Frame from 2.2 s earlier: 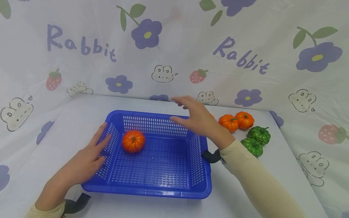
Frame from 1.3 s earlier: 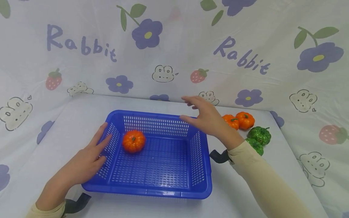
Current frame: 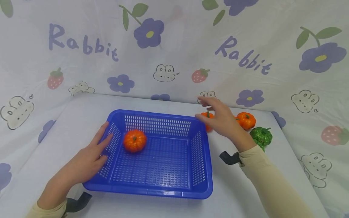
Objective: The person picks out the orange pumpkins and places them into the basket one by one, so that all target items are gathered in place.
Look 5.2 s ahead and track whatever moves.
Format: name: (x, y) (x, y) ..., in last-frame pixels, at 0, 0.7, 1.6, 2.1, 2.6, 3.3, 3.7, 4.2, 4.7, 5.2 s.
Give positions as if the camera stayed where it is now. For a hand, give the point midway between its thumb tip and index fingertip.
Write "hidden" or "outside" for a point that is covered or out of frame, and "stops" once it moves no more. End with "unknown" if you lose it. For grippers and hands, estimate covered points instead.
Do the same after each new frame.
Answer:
right hand: (199, 107) (204, 107) (210, 110) (211, 111) (210, 113) (209, 116) (210, 116) (209, 118) stops

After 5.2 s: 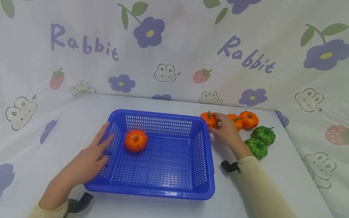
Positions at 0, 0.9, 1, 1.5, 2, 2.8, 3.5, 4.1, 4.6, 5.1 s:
orange pumpkin: (209, 121) (209, 120) (209, 120) (210, 118) (212, 117) (213, 116) (214, 114) stops
right hand: (210, 120) (211, 119) (211, 119) (212, 117) (214, 117) (216, 116) stops

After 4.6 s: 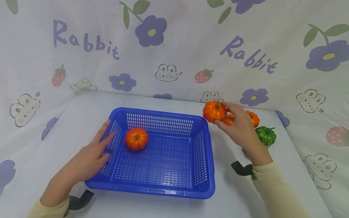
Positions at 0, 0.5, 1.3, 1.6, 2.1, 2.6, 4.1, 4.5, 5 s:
orange pumpkin: (215, 112) (214, 113) (208, 115) (207, 116) (204, 118) (199, 121) (187, 128) (185, 131) (181, 136)
right hand: (217, 112) (216, 113) (212, 114) (211, 115) (207, 117) (203, 119) (191, 127) (189, 130) (186, 133)

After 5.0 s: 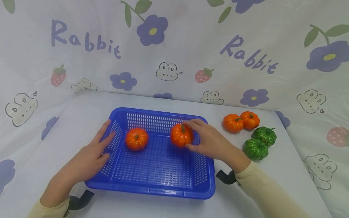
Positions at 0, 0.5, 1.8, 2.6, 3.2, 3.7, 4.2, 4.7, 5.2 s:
orange pumpkin: (182, 136) (180, 139) (178, 143) stops
right hand: (186, 133) (185, 135) (182, 141) (181, 140) (181, 137) (183, 130) (188, 125) (196, 120) (202, 118)

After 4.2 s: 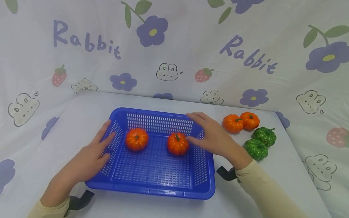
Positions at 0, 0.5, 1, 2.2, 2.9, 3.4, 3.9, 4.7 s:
right hand: (188, 125) (196, 120) (202, 118) (223, 114) (229, 114) (232, 114) (233, 114) (235, 116)

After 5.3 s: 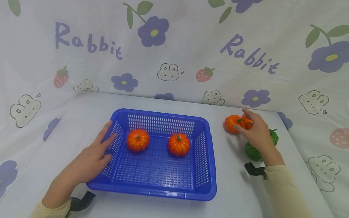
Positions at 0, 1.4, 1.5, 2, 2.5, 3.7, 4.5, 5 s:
orange pumpkin: (234, 124) (235, 124) (235, 124) (234, 125) (233, 126) (231, 122) (230, 121) (229, 119)
right hand: (236, 118) (233, 121) (233, 121) (232, 122) (231, 123) (229, 121) stops

